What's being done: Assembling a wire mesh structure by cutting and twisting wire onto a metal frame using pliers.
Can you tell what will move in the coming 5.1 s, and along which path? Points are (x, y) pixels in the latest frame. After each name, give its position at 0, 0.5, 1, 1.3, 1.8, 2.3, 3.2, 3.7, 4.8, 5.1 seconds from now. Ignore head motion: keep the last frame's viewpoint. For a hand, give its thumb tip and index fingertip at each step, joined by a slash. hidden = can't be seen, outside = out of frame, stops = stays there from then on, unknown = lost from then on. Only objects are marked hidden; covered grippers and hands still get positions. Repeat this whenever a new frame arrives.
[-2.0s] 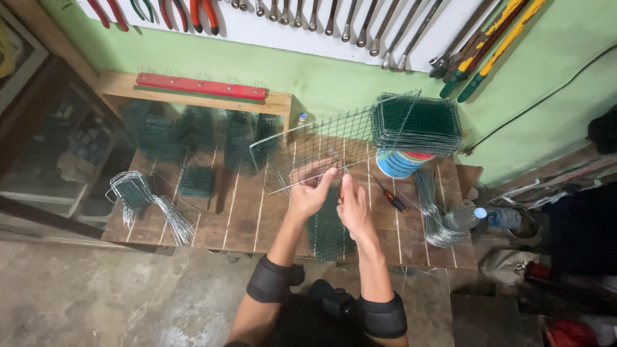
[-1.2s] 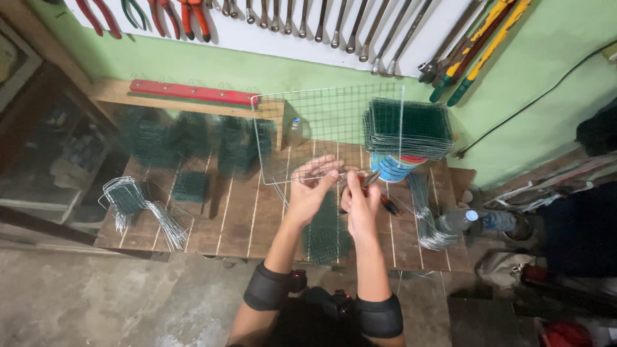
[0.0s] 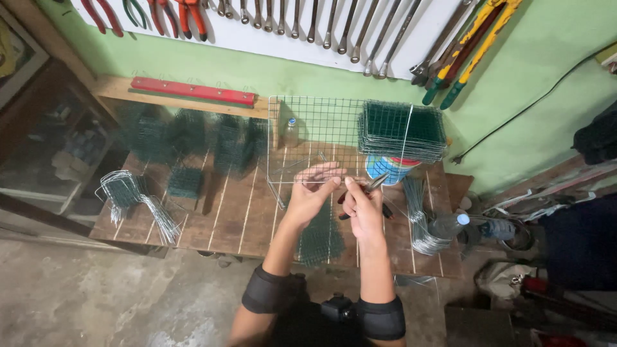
green wire mesh panel on metal frame: (337, 142) (342, 143) (349, 141) (356, 135) (344, 140) (341, 137) (345, 140) (332, 137) (335, 141) (338, 140)
red-and-black needle-nose pliers: (365, 189) (369, 191) (375, 187) (376, 187) (367, 188) (363, 192) (367, 192) (355, 196) (348, 199) (348, 198)
left hand: (338, 180)/(339, 166) (341, 181)/(342, 167) (347, 178)/(346, 164) (341, 172)/(332, 152) (340, 183)/(313, 150) (335, 181)/(307, 153) (340, 181)/(328, 160) (336, 177)/(328, 159) (340, 177)/(334, 164) (344, 177)/(339, 164)
right hand: (350, 181)/(347, 186) (353, 185)/(358, 187) (357, 179)/(361, 183) (359, 177)/(359, 181) (358, 176)/(356, 183) (349, 179)/(348, 185) (356, 181)/(357, 184) (362, 185)/(351, 188) (352, 183)/(340, 196) (354, 184)/(345, 205)

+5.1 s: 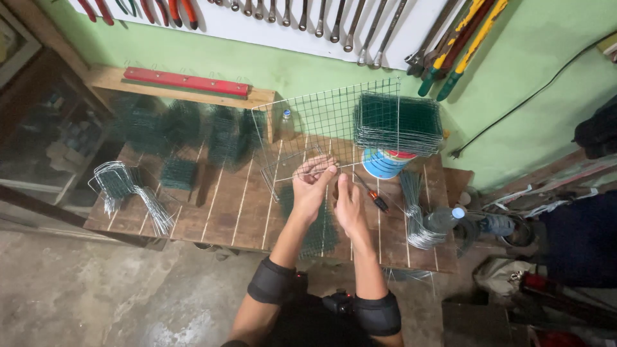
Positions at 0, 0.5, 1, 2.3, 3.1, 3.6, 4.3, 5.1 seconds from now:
green wire mesh panel on metal frame: (328, 132) (333, 135) (316, 128) (310, 118) (308, 117) (310, 117) (312, 118) (314, 122)
red-and-black needle-nose pliers: (338, 191) (339, 190) (350, 188) (321, 167) (322, 166) (323, 166) (325, 171) (322, 175)
left hand: (334, 169)/(329, 157) (334, 170)/(329, 159) (313, 165)/(308, 149) (291, 158)/(285, 140) (292, 162)/(280, 135) (290, 161)/(281, 137) (289, 161)/(282, 136) (288, 156)/(279, 142)
right hand: (344, 176)/(336, 198) (345, 176)/(336, 199) (337, 176)/(338, 177) (310, 153)/(309, 163) (312, 152)/(307, 158) (313, 153)/(307, 157) (314, 157)/(312, 163) (309, 160)/(307, 165)

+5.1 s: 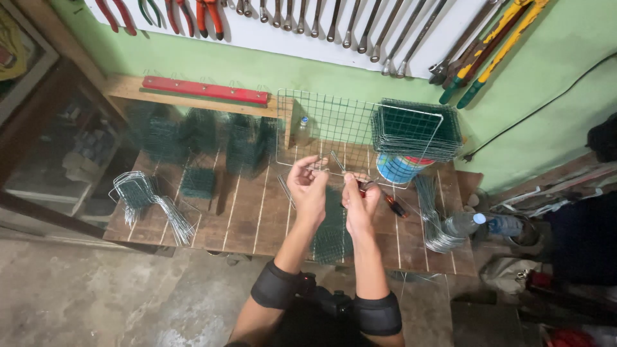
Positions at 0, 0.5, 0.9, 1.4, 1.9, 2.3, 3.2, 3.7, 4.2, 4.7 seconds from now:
green wire mesh panel on metal frame: (353, 138) (357, 133) (357, 132) (347, 131) (349, 133) (350, 134) (355, 141) (364, 141) (379, 154) (385, 153)
red-and-black needle-nose pliers: (362, 190) (366, 186) (365, 185) (361, 185) (360, 186) (359, 188) (367, 192) (382, 197) (396, 211) (399, 209)
left hand: (325, 171)/(316, 157) (330, 175)/(320, 149) (334, 175)/(321, 147) (329, 173)/(302, 143) (328, 175)/(303, 144) (329, 177)/(303, 145) (329, 177)/(322, 156) (337, 183)/(332, 156) (348, 196)/(340, 168) (352, 188)/(341, 166)
right hand: (349, 176)/(346, 180) (354, 173)/(352, 178) (354, 172)/(353, 178) (346, 171)/(345, 181) (346, 173)/(345, 179) (346, 175)/(347, 179) (357, 178)/(357, 187) (385, 178)/(380, 170) (393, 194)/(392, 185) (394, 194)/(392, 189)

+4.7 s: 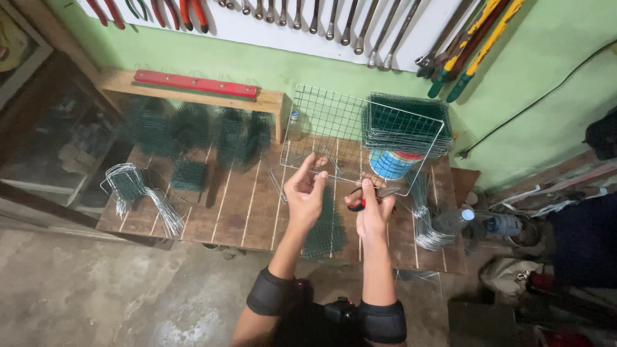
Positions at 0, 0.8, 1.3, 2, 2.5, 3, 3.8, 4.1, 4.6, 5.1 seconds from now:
green wire mesh panel on metal frame: (358, 141) (359, 138) (372, 137) (370, 137) (372, 138) (370, 135) (381, 131) stops
red-and-black needle-nose pliers: (372, 198) (376, 193) (391, 190) (390, 191) (392, 189) (390, 186) (396, 186) (399, 186) (393, 187) (393, 186)
left hand: (324, 175)/(314, 154) (327, 172)/(319, 154) (338, 177)/(332, 151) (338, 173)/(329, 152) (340, 172)/(331, 152) (336, 167)/(329, 149) (340, 168)/(338, 148) (344, 170)/(339, 148) (337, 166)/(328, 148) (336, 168)/(328, 147)
right hand: (367, 182)/(366, 178) (371, 177)/(368, 172) (387, 174)/(385, 171) (385, 174)/(383, 170) (387, 174)/(388, 171) (385, 171)/(383, 167) (393, 169)/(391, 164) (397, 169)/(394, 163) (390, 170)/(388, 166) (390, 169)/(388, 164)

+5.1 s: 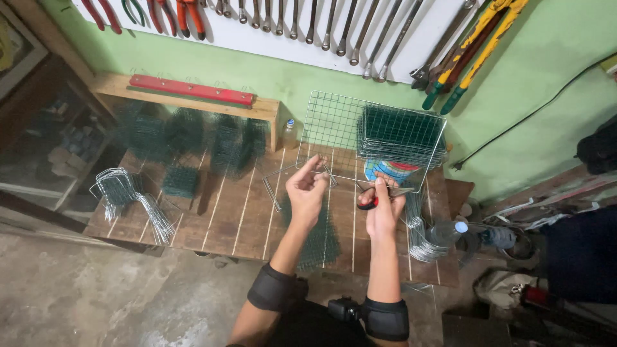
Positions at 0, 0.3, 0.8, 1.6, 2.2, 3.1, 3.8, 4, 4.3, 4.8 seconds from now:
left hand: (325, 177)/(318, 156) (321, 173)/(316, 159) (322, 177)/(324, 158) (319, 181)/(315, 158) (314, 170)/(309, 150) (308, 166)/(302, 155) (318, 175)/(320, 152) (320, 177)/(319, 154) (316, 171)/(315, 153) (316, 170)/(316, 153)

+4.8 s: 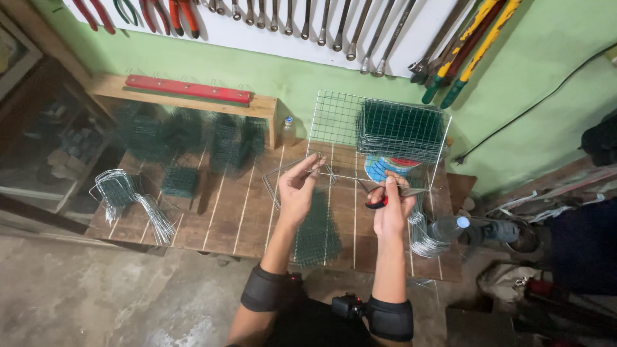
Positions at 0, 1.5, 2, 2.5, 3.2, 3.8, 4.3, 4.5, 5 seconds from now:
green wire mesh panel on metal frame: (376, 142) (379, 141) (379, 143) (381, 144) (385, 146) (378, 148) (369, 151) (366, 150) (361, 150)
red-and-black needle-nose pliers: (393, 198) (395, 196) (395, 198) (399, 200) (401, 201) (393, 203) (381, 206) stops
left hand: (316, 173)/(316, 155) (314, 172)/(319, 152) (323, 177)/(319, 157) (321, 181)/(322, 158) (320, 177)/(322, 159) (309, 176)/(310, 163) (299, 172)/(300, 165) (298, 171)/(300, 161) (289, 172)/(294, 159)
right hand: (390, 178)/(388, 174) (392, 178)/(391, 173) (391, 179)/(389, 176) (399, 181)/(396, 176) (399, 182)/(396, 178) (389, 184)/(386, 181) (378, 189)/(376, 186) stops

